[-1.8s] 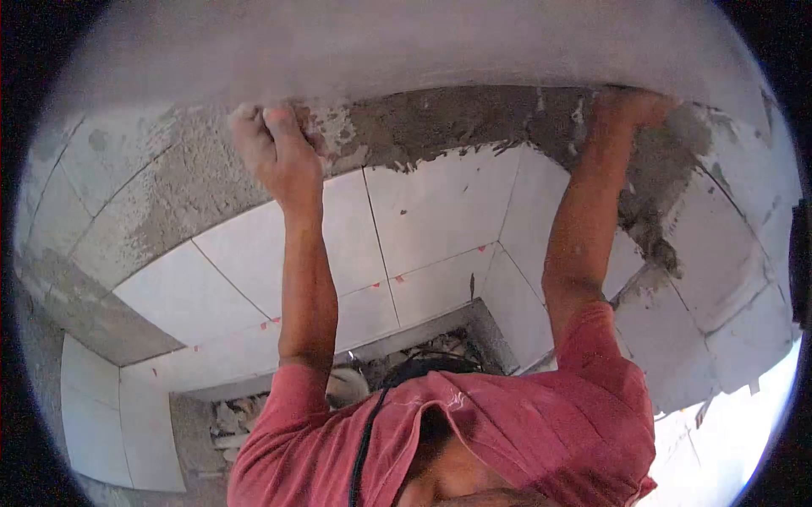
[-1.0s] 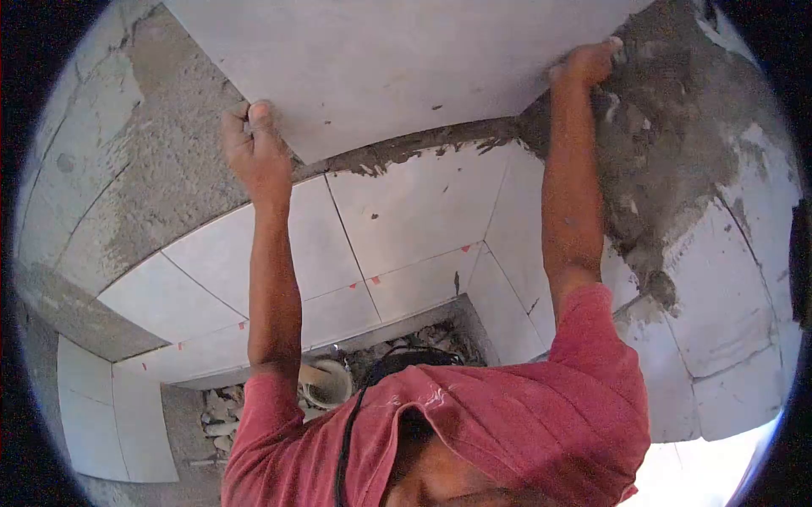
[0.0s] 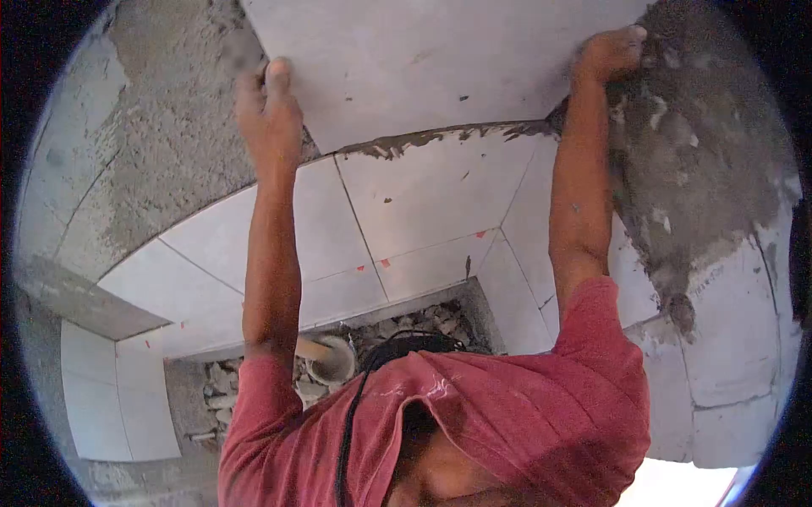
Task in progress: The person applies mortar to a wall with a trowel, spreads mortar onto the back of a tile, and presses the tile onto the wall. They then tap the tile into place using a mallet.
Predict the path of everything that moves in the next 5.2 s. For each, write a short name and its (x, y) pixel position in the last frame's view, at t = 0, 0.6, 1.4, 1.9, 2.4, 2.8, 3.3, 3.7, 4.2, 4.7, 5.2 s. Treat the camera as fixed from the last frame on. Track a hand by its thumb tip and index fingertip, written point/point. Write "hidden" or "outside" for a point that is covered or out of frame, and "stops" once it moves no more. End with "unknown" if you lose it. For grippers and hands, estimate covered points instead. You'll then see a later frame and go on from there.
large white ceramic tile: (431, 57) (418, 65) (412, 58) (443, 7) outside outside (434, 70) (428, 74) (449, 72) (425, 64) (416, 51)
left hand: (280, 63)/(282, 75) (291, 43)/(289, 62) (314, 41)/(291, 50) (306, 42)/(290, 49) (304, 36)/(282, 38) (317, 32)/(292, 24) (322, 38)/(305, 18) (316, 35)/(298, 16) (387, 33)/outside (384, 27)/outside (374, 21)/outside
right hand: (640, 32)/(621, 30) (609, 3)/(621, 4) (520, 39)/(554, 26) (494, 74)/(529, 52) (502, 70)/(530, 49) (504, 69)/(529, 47) (495, 70)/(522, 45) (492, 64)/(520, 42) (494, 63)/(540, 28) (438, 51)/(478, 2) (402, 28)/outside

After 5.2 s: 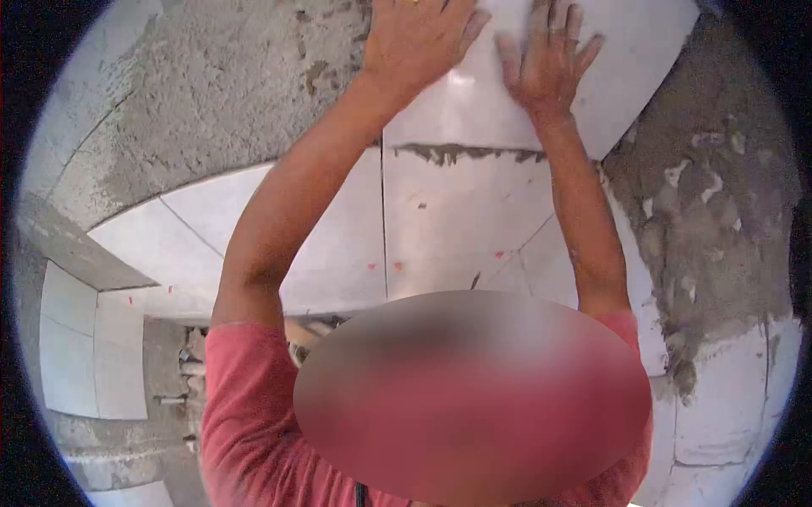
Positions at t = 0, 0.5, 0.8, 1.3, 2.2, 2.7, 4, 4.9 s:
large white ceramic tile: (514, 61) outside outside (532, 2) (501, 75) (475, 78) (491, 73) (529, 28)
left hand: (477, 13)/outside (432, 23)/outside (425, 28)/outside (424, 26)/outside (428, 26)/outside (416, 24)/outside (418, 21)/outside (433, 20)/outside
right hand: (501, 31)/outside outside outside unknown

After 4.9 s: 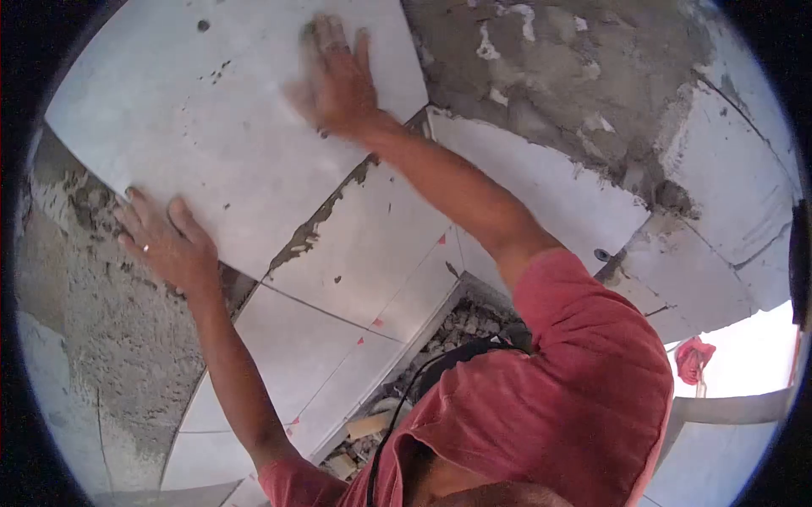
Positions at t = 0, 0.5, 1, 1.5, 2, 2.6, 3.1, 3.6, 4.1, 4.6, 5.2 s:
large white ceramic tile: (235, 108) (245, 89) (246, 90) (253, 151) (241, 87) stops
left hand: (177, 195)/(132, 189) (238, 127)/(210, 85) (239, 111)/(232, 67) (215, 153)/(190, 118) (242, 287)/(235, 288) (260, 288)/(252, 289) stops
right hand: (280, 93)/(304, 29) (262, 94)/(284, 32) (262, 126)/(269, 57) (276, 93)/(284, 31) (249, 110)/(244, 37) (223, 133)/(214, 67) (212, 104)/(201, 41) (230, 86)/(236, 15) (150, 71)/outside (234, 17)/outside (163, 69)/outside

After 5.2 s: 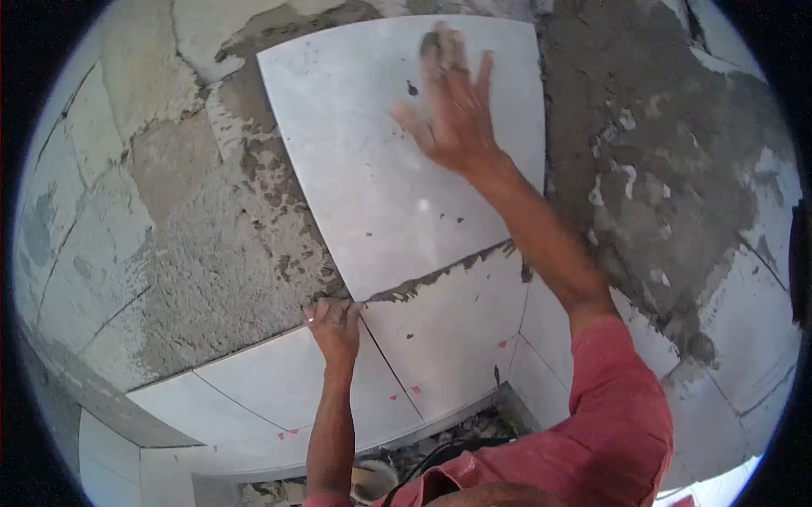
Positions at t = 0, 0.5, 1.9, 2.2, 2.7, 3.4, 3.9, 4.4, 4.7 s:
left hand: (356, 306)/(350, 307) (354, 304)/(347, 303) (362, 303)/(356, 303) (354, 306)/(346, 306) (358, 303)/(353, 305) (364, 302)/(354, 304) (339, 313)/(331, 304) (84, 381)/(79, 332) (89, 410)/(77, 382)
right hand: (390, 111)/(425, 45) (365, 136)/(375, 79) (377, 137)/(408, 75) (394, 142)/(423, 94) (534, 141)/(576, 106) (478, 120)/(511, 79) (525, 433)/(532, 422) outside unknown

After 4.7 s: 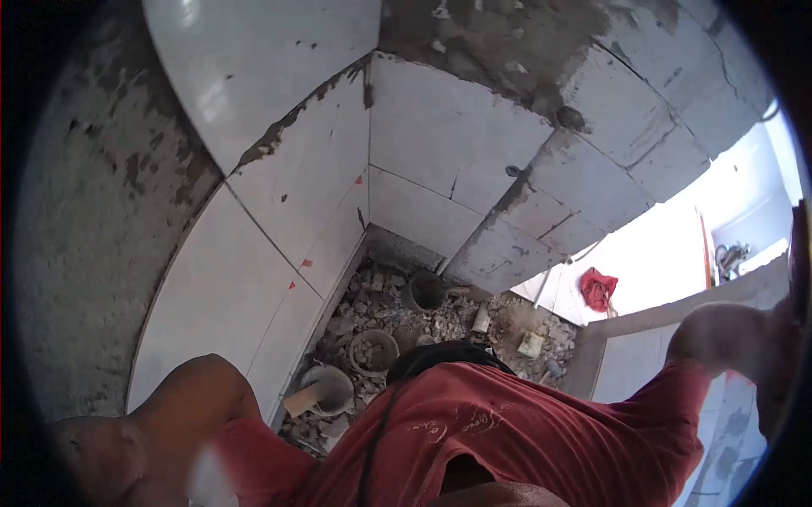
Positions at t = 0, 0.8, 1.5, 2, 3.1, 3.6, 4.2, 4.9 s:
rubber mallet with wooden handle: hidden hidden hidden hidden (578, 361) (561, 367) (543, 372) (552, 236)

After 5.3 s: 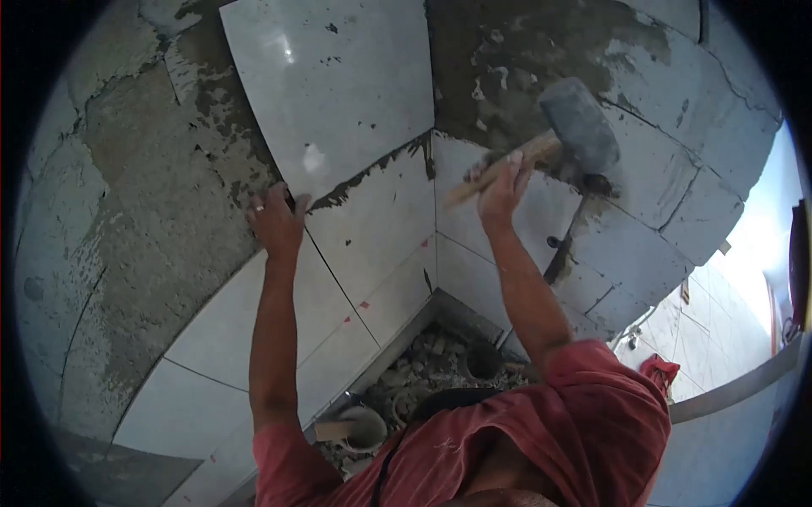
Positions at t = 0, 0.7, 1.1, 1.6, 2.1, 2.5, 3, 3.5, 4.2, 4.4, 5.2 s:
rubber mallet with wooden handle: (558, 137) (447, 66) (468, 63) (430, 69) (468, 93) (438, 114) (502, 192) (471, 189) (455, 115) (431, 118) (466, 129)
left hand: (305, 198)/(284, 188) (307, 205)/(298, 201) (306, 204)/(296, 199) (308, 204)/(298, 203) (323, 146)/(319, 139) (375, 68)/(385, 49) (383, 94)/(394, 76) (404, 151)/(412, 140) unknown
right hand: (514, 155)/(506, 156) (425, 87)/(425, 93) (413, 84)/(419, 85) (391, 109)/(394, 106) (431, 117)/(425, 129) (429, 142)/(427, 149) (472, 210)/(469, 211) (457, 216)/(460, 219) (438, 140)/(430, 143) (435, 146)/(429, 144) (438, 148)/(429, 149)

